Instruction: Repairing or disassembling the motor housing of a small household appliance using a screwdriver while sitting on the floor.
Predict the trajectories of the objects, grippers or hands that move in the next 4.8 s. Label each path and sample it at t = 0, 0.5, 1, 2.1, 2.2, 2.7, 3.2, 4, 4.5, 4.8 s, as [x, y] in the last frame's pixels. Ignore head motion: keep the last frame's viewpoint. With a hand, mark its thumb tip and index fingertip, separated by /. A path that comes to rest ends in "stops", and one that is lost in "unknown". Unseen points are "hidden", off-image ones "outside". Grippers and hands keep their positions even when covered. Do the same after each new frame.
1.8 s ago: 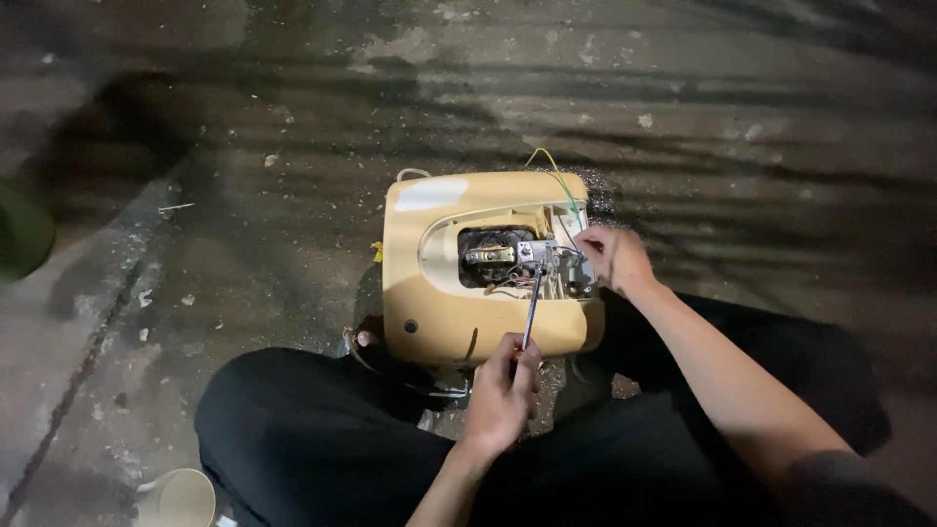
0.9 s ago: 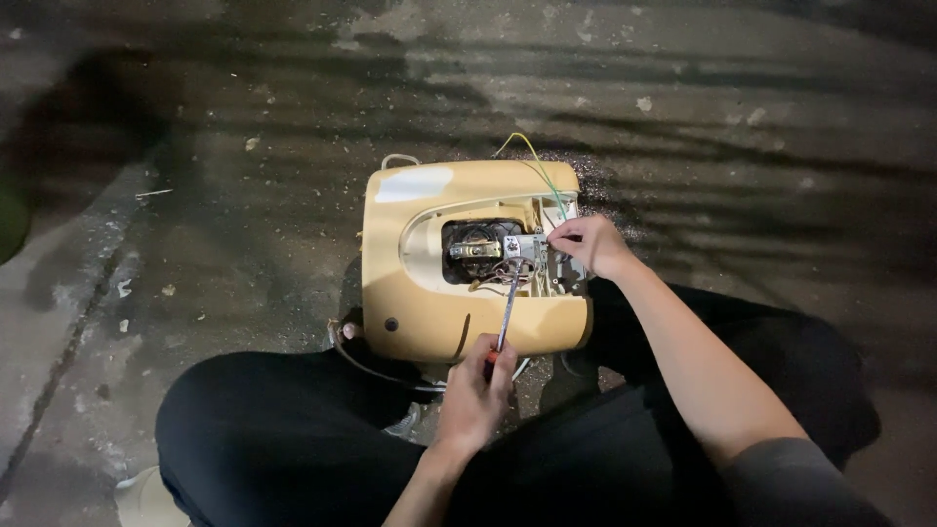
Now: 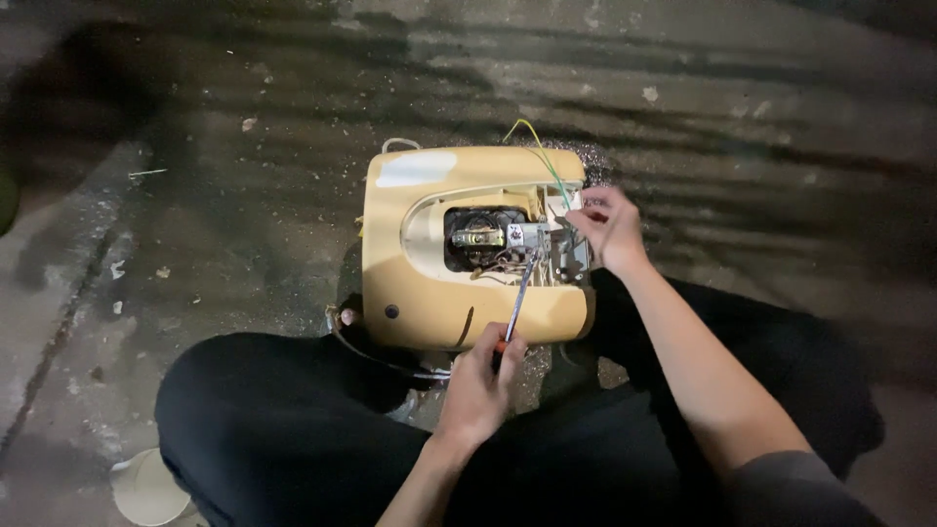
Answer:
orange-handled screwdriver: [511, 325] [513, 324] [513, 322] [512, 331] [511, 331] [512, 331] [511, 330] [512, 330] [500, 297] [499, 245]
left hand: [518, 343]/[523, 347] [518, 343]/[522, 352] [517, 338]/[523, 352] [520, 351]/[522, 354] [517, 351]/[521, 356] [519, 350]/[521, 353] [518, 351]/[522, 349] [518, 350]/[520, 350] [503, 309]/[497, 316] [494, 257]/[484, 255]
right hand: [572, 219]/[583, 196] [563, 214]/[563, 208] [550, 224]/[549, 224] [548, 237]/[555, 241] [547, 237]/[556, 245] [539, 233]/[551, 247] [551, 236]/[558, 248] [539, 242]/[546, 235] [558, 249]/[561, 241] [554, 240]/[557, 242]

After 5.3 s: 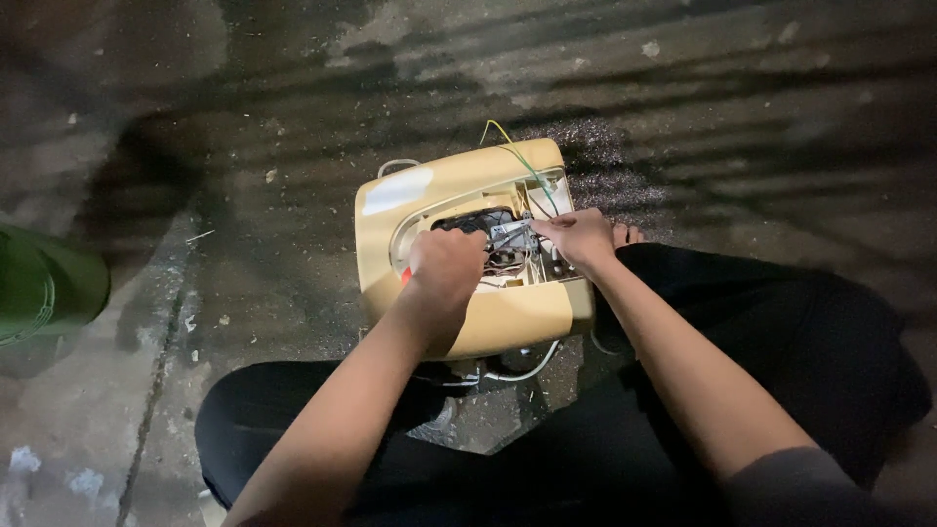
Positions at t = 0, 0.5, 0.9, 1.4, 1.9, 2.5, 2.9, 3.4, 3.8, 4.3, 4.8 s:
orange-handled screwdriver: [468, 247] [472, 240] [470, 239] [469, 235] [469, 235] [483, 175] [472, 189] [476, 168] [509, 160] [488, 175] [515, 197]
left hand: [474, 259]/[468, 262] [470, 255]/[472, 248] [467, 262]/[468, 249] [463, 261]/[459, 251] [462, 245]/[460, 249] [498, 200]/[491, 195] [509, 205]/[503, 207] [501, 187]/[492, 188] [531, 186]/[521, 183] [522, 197]/[511, 199] [509, 180]/[502, 174]

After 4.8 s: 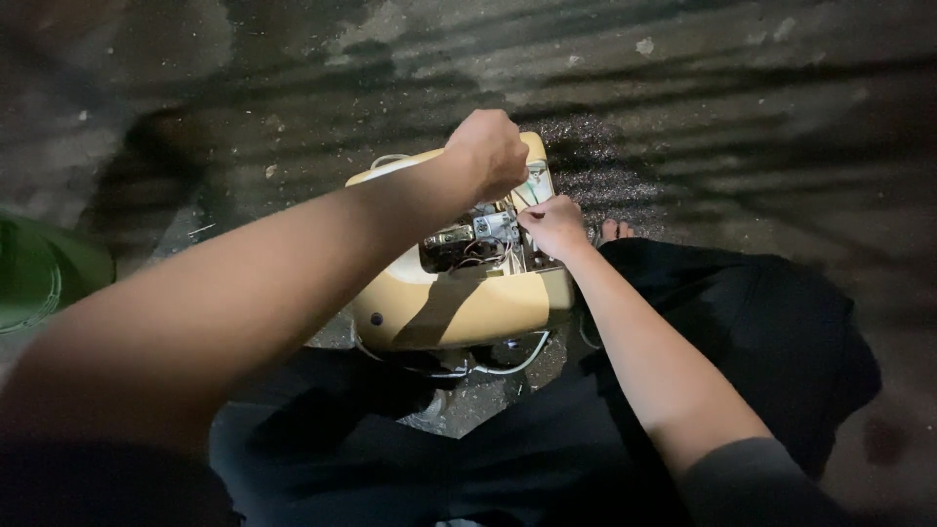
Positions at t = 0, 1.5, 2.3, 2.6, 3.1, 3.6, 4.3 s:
left hand: [497, 170]/[491, 165] [533, 155]/[520, 129] [502, 148]/[492, 125] [515, 148]/[494, 139] [522, 167]/[526, 123] [538, 148]/[500, 152] [518, 163]/[505, 114]

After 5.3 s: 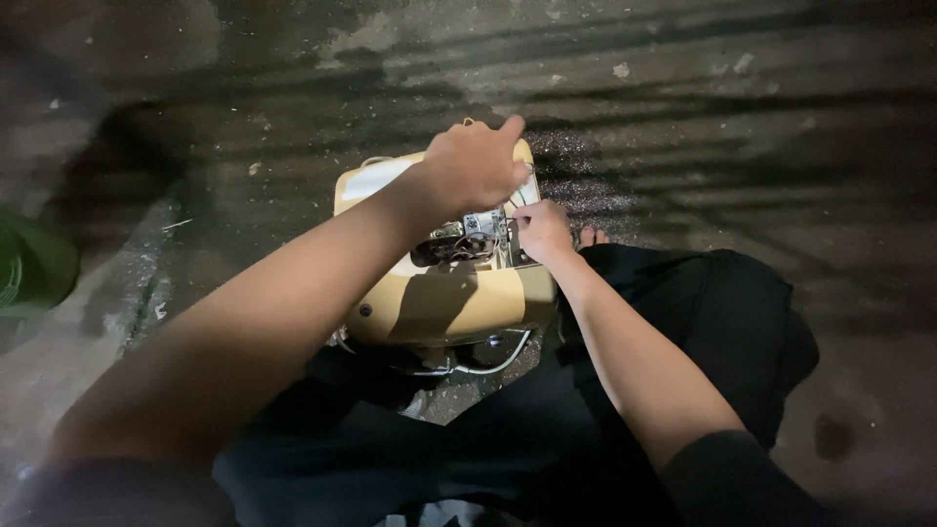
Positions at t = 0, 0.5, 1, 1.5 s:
orange-handled screwdriver: [502, 202] [499, 191] [496, 176] [501, 187]
left hand: [519, 165]/[500, 147] [505, 158]/[496, 122] [505, 130]/[491, 122] [506, 164]/[510, 133]

